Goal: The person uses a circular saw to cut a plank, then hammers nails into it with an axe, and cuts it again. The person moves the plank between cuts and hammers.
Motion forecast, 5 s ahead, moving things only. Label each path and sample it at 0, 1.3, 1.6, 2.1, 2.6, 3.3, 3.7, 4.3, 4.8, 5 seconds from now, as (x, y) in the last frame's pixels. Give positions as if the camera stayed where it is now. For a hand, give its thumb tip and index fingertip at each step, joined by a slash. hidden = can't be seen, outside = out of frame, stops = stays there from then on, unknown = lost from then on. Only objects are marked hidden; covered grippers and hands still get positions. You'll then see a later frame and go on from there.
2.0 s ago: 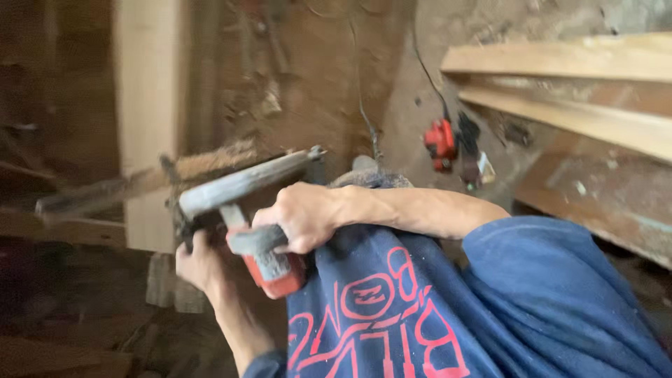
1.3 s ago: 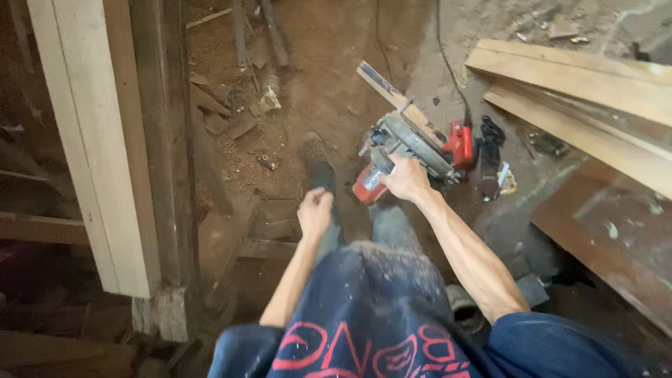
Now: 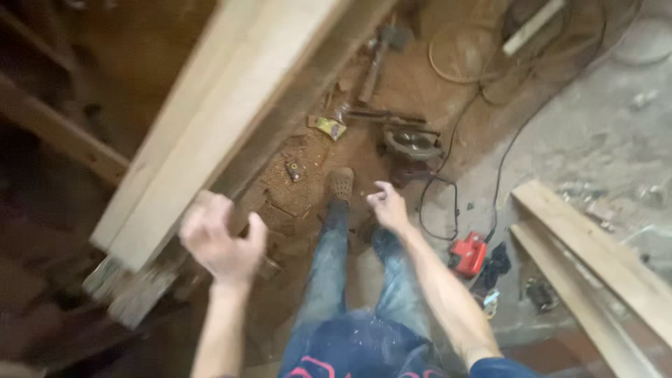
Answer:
long pale wooden plank: (231, 94) (549, 242) (495, 260) (428, 209) (428, 157) outside outside outside outside outside
short pale wooden plank: (578, 305) (578, 305) (578, 305) (578, 305) (578, 305) (578, 305) (578, 305) (578, 305) (604, 332) (573, 308)
left hand: (253, 219)/(224, 202) (503, 299)/(494, 281) (514, 168)/(525, 172) (450, 191)/(470, 216) (478, 88)/(505, 138) unknown
right hand: (370, 198)/(375, 183) (511, 343)/(560, 339) outside (439, 325)/(484, 321) (421, 307)/(461, 301) (658, 338)/outside outside outside outside outside

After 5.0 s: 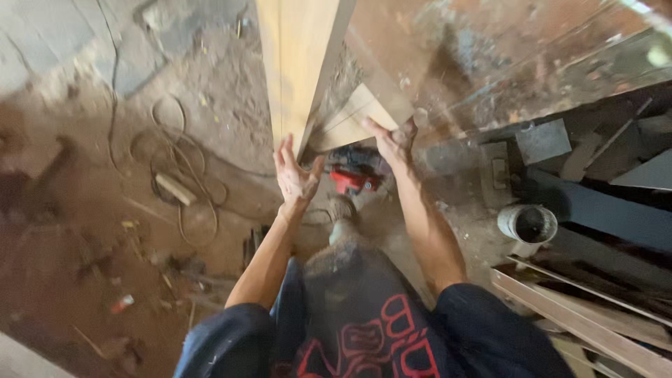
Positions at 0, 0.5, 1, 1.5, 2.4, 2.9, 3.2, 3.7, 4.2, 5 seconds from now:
short pale wooden plank: (352, 121) (291, 190) outside outside outside outside outside outside (253, 330) (302, 230)
left hand: (320, 160)/(288, 137) (293, 237)/(255, 218) outside outside outside outside outside outside (249, 354)/(235, 351) (287, 245)/(293, 239)
right hand: (369, 121)/(386, 105) (245, 269)/(237, 241) outside outside outside outside outside outside (266, 303)/(258, 312) (313, 219)/(301, 219)

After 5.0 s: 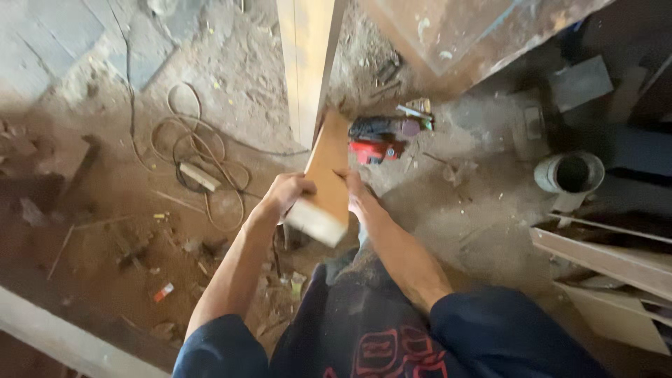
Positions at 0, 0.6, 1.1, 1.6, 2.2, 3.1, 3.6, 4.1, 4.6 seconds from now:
long pale wooden plank: (310, 58) (310, 58) outside outside outside outside outside outside outside
short pale wooden plank: (326, 178) (381, 36) (403, 40) (403, 40) (403, 40) (403, 40) hidden hidden hidden
left hand: (313, 185)/(318, 181) outside outside (313, 30)/outside (201, 94)/(146, 75) (310, 75)/(272, 4) outside outside outside
right hand: (336, 167)/(324, 170) (423, 18)/(402, 19) outside outside outside (347, 31)/(352, 4) outside outside (249, 57)/outside

